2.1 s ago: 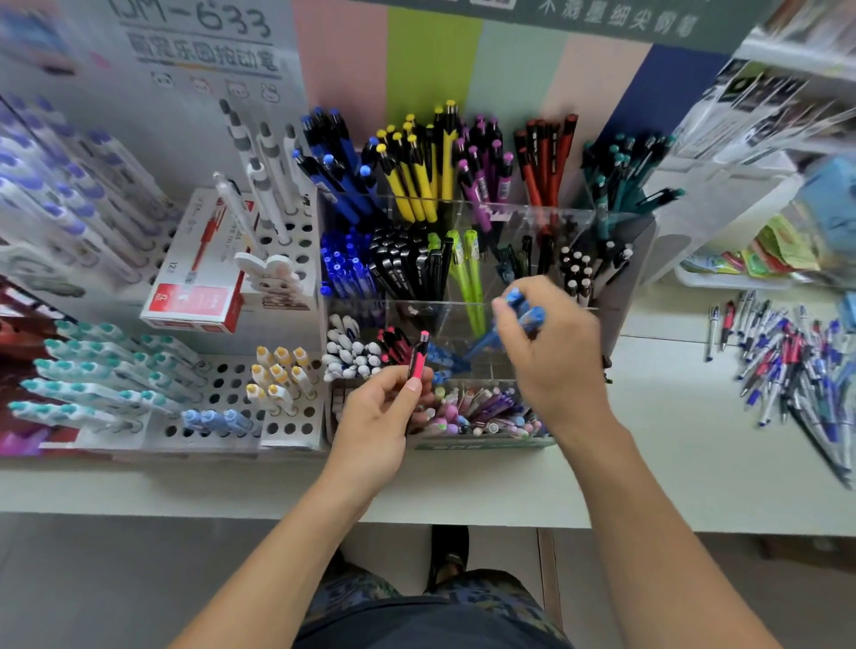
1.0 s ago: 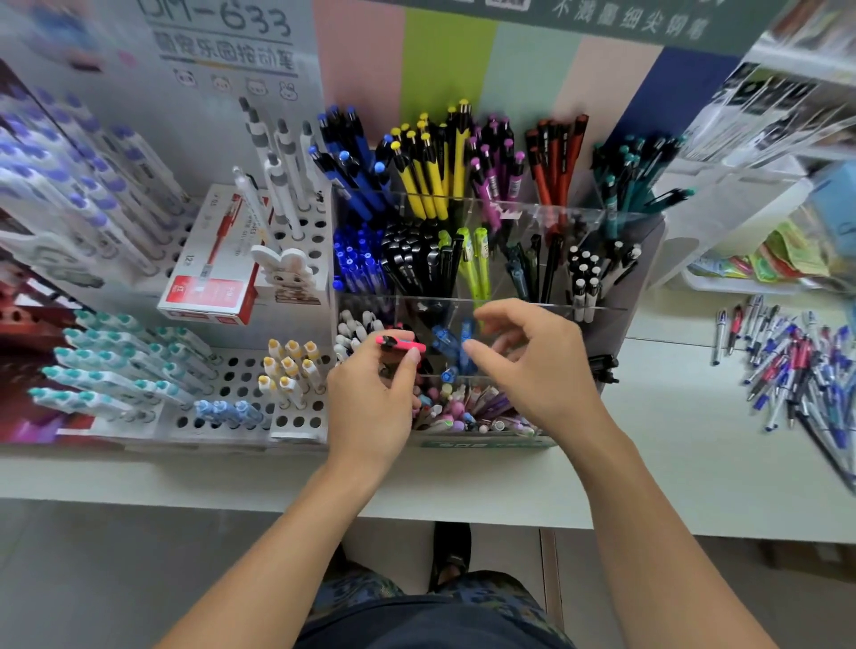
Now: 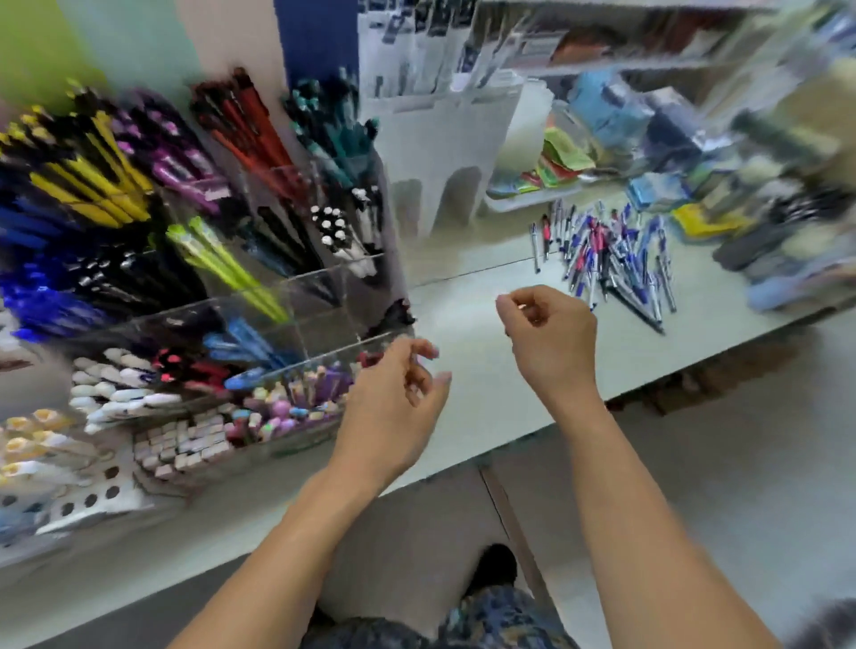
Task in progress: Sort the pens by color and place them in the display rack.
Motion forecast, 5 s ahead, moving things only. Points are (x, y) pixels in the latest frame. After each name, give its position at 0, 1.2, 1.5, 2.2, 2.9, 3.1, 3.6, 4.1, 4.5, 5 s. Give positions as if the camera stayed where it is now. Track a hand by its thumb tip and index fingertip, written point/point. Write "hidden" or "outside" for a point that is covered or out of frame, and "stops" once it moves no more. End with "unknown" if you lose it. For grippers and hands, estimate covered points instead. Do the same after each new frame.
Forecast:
pink and black pen: (546, 234) hidden hidden (591, 242) (543, 288) (458, 332) (306, 392) (157, 432) (19, 434) (25, 438)
bunch of white pens with blue clips: hidden hidden hidden (600, 262) (561, 302) (484, 348) (348, 402) (230, 380) (110, 361) (108, 386)
left hand: (440, 374)/(432, 362) (562, 239)/(537, 240) (552, 240)/(543, 247) (597, 270)/(605, 267) (552, 288)/(575, 298) (482, 326)/(487, 330) (330, 380)/(348, 381) (183, 423)/(216, 412) (42, 435)/(83, 456) (50, 443)/(92, 443)
right hand: (493, 295)/(490, 307) (605, 246)/(608, 254) (597, 248)/(604, 262) (605, 237)/(600, 257) (530, 263)/(540, 280) (461, 311)/(479, 323) (312, 367)/(311, 373) (217, 333)/(219, 357) (104, 323)/(102, 336) (86, 399)/(101, 362)

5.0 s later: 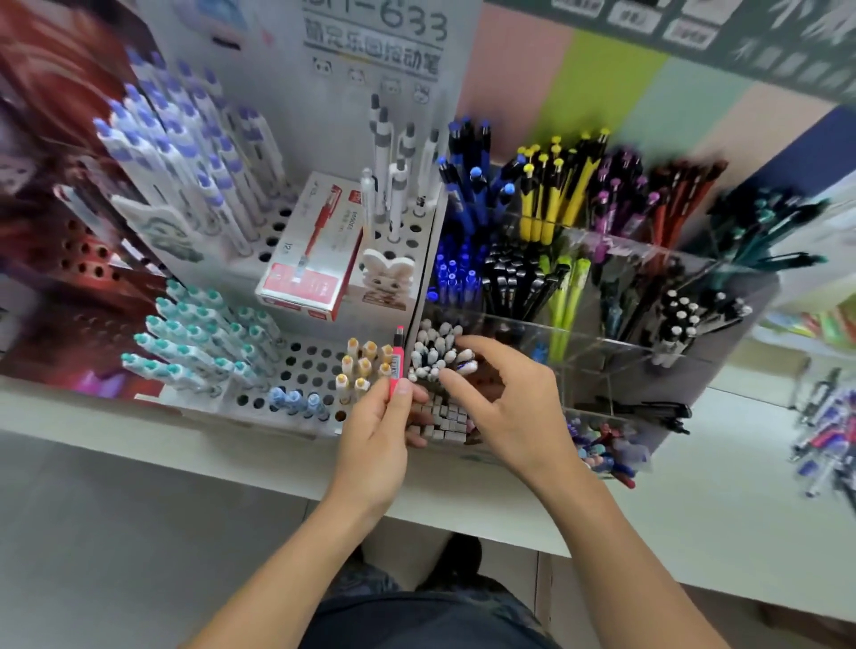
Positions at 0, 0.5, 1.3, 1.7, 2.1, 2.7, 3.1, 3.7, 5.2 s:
pink and black pen: (396, 371) (421, 383) (523, 364) hidden hidden hidden hidden hidden hidden
bunch of white pens with blue clips: hidden hidden hidden hidden hidden hidden hidden (838, 444) (711, 565)
pink and black pen: hidden hidden hidden hidden hidden (800, 434) (800, 434) (822, 434) (654, 530)
left hand: (401, 381)/(427, 399) (429, 385)/(447, 403) (484, 388)/(479, 372) (474, 371)/(466, 372) (709, 448)/(706, 440) outside (842, 482)/(803, 426) (826, 452)/(834, 460) (735, 540)/(727, 540)
right hand: (446, 365)/(455, 336) (462, 384)/(467, 331) (525, 359)/(515, 366) (480, 366)/(475, 351) (789, 436)/(782, 437) outside outside outside (717, 507)/(705, 487)

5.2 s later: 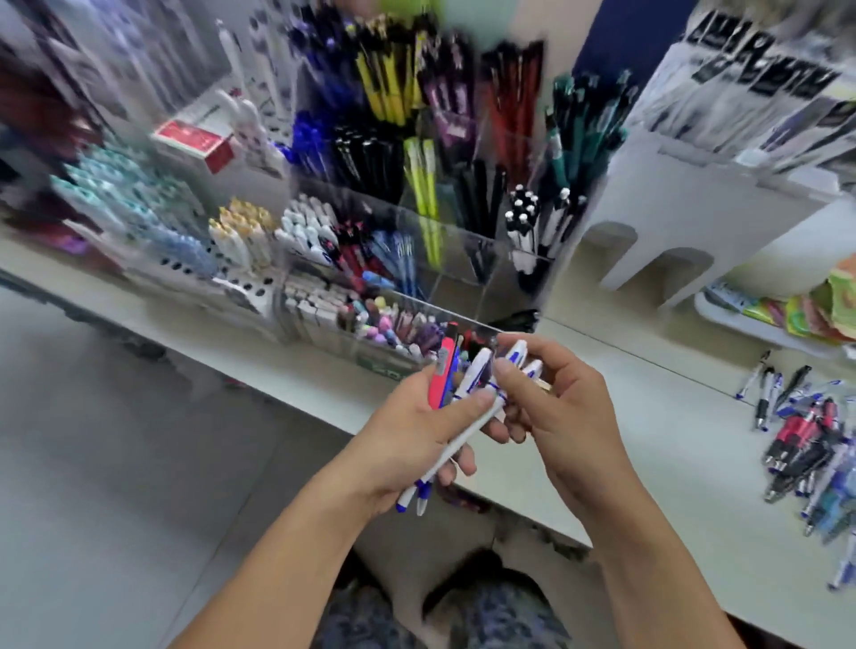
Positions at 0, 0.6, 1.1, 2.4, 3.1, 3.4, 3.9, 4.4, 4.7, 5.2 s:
bunch of white pens with blue clips: (475, 412) (402, 287) (359, 189) hidden hidden hidden hidden hidden hidden hidden
pink and black pen: (440, 381) (325, 309) (274, 230) (279, 242) (366, 241) (453, 189) (395, 225) hidden hidden hidden
blue pen: (439, 428) (318, 359) (256, 218) (262, 223) (368, 219) (349, 196) (300, 181) (320, 197) (382, 179) (314, 46)
left hand: (493, 384)/(498, 393) (382, 317)/(351, 320) (319, 254)/(266, 225) (289, 251)/(278, 230) (373, 242)/(363, 247) (370, 158)/(364, 188) (305, 145)/(324, 159) (332, 174)/(338, 164) (372, 194)/(369, 183) (308, 128)/(291, 95)
right hand: (496, 362)/(492, 347) (401, 258)/(401, 280) (371, 162)/(367, 171) (301, 259)/(319, 204) (376, 203)/(368, 202) (492, 148)/(479, 144) (411, 201)/(401, 194) (364, 224)/(356, 212) (379, 176)/(374, 181) (328, 23)/(329, 33)

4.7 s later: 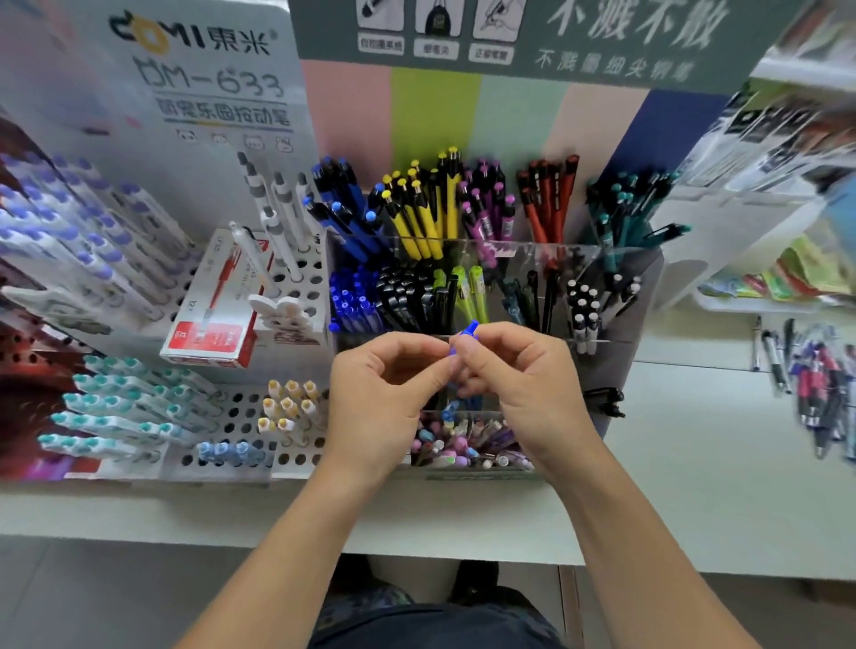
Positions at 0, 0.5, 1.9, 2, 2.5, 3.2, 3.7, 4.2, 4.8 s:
blue pen: (463, 340) (374, 245) hidden hidden hidden hidden hidden hidden hidden
pair of white pens with blue clips: hidden hidden hidden hidden hidden hidden hidden outside (787, 579)
thick dark gray pen: hidden hidden hidden hidden hidden hidden (841, 411) outside (755, 607)
left hand: (458, 358)/(450, 348) (361, 308)/(336, 283) (484, 382)/(479, 379) (614, 439)/(609, 436) outside (844, 425)/(795, 386) (847, 427)/outside outside (845, 628)/(819, 603)
right hand: (461, 339)/(454, 343) (387, 219)/(387, 227) (550, 342)/(544, 361) (682, 423)/(678, 417) outside outside outside outside (785, 543)/(734, 533)

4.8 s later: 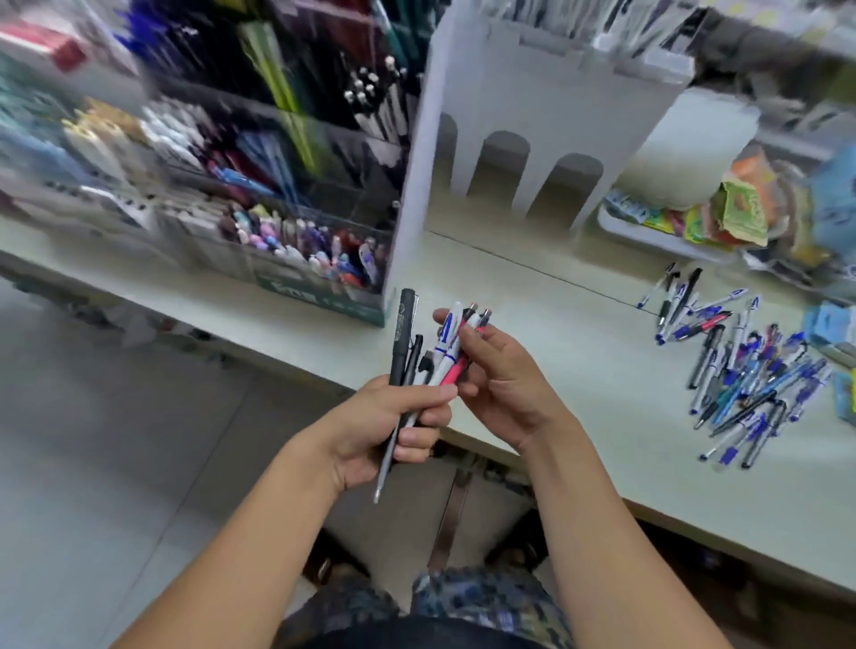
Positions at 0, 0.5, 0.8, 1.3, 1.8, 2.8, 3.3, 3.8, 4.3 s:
bunch of pink and black pens: (456, 364) (257, 272) (208, 207) (210, 83) (220, 128) (204, 109) (196, 109) (187, 109) hidden
pair of white pens with blue clips: (441, 355) (255, 250) (191, 200) (151, 129) (173, 107) (174, 94) (197, 77) (272, 72) (187, 100)
slim black pen: (408, 375) (285, 281) (225, 234) (127, 159) (148, 140) (142, 117) (153, 88) (103, 61) (125, 67)
thick dark gray pen: (399, 364) (214, 276) (154, 226) (116, 152) (140, 126) (134, 106) (145, 77) (91, 39) (123, 92)
white pen with black top: (419, 385) (243, 291) (182, 236) hidden hidden (152, 120) hidden hidden hidden
left hand: (459, 394)/(473, 395) (269, 273)/(279, 293) (212, 222)/(226, 237) (164, 148)/(184, 172) (174, 128)/(189, 149) (170, 114)/(191, 132) (174, 91)/(201, 123) (136, 57)/(150, 87) (152, 142)/(131, 110)
right hand: (452, 325)/(429, 321) (289, 227)/(293, 260) (240, 176)/(241, 197) (256, 78)/(252, 85) (233, 143)/(245, 136) (220, 144)/(226, 139) (219, 59)/(213, 88) (296, 35)/(293, 53) (179, 92)/(182, 103)

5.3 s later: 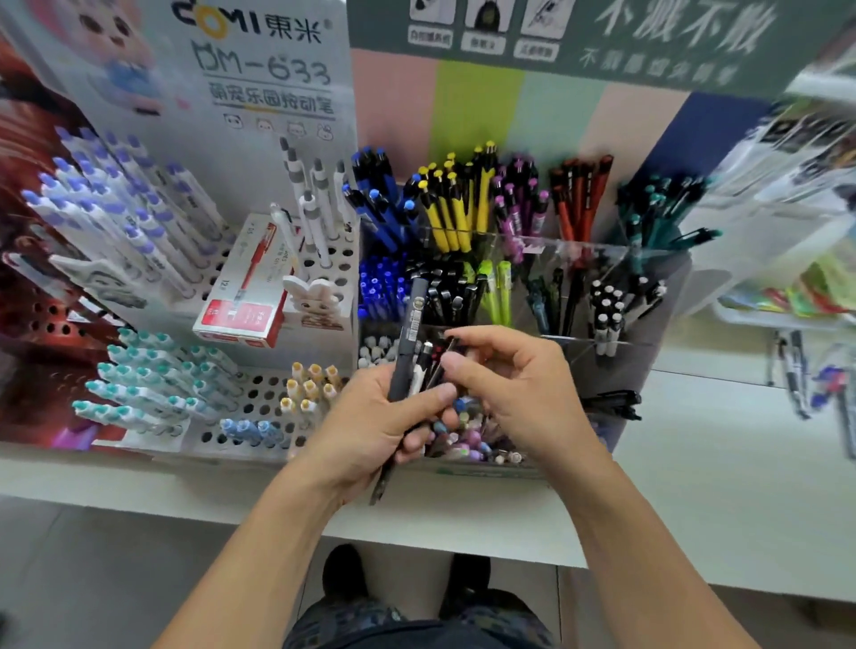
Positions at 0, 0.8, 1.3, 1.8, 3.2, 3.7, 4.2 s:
slim black pen: (436, 368) (537, 270) (512, 270) hidden hidden hidden hidden
thick dark gray pen: (404, 359) (406, 331) (410, 331) (439, 338) hidden hidden hidden
white pen with black top: (416, 381) (421, 361) (418, 359) (445, 355) (594, 358) (629, 303) hidden
left hand: (447, 388)/(447, 393) (419, 339)/(451, 334) (422, 354)/(440, 342) (444, 359)/(464, 344) (581, 372)/(582, 358) (621, 333)/(618, 267) (610, 330)/(604, 276)
right hand: (449, 352)/(444, 342) (591, 241)/(601, 207) (556, 236)/(556, 205) (484, 284)/(481, 265) (600, 341)/(591, 347) (653, 300)/(651, 263) (617, 300)/(619, 301)

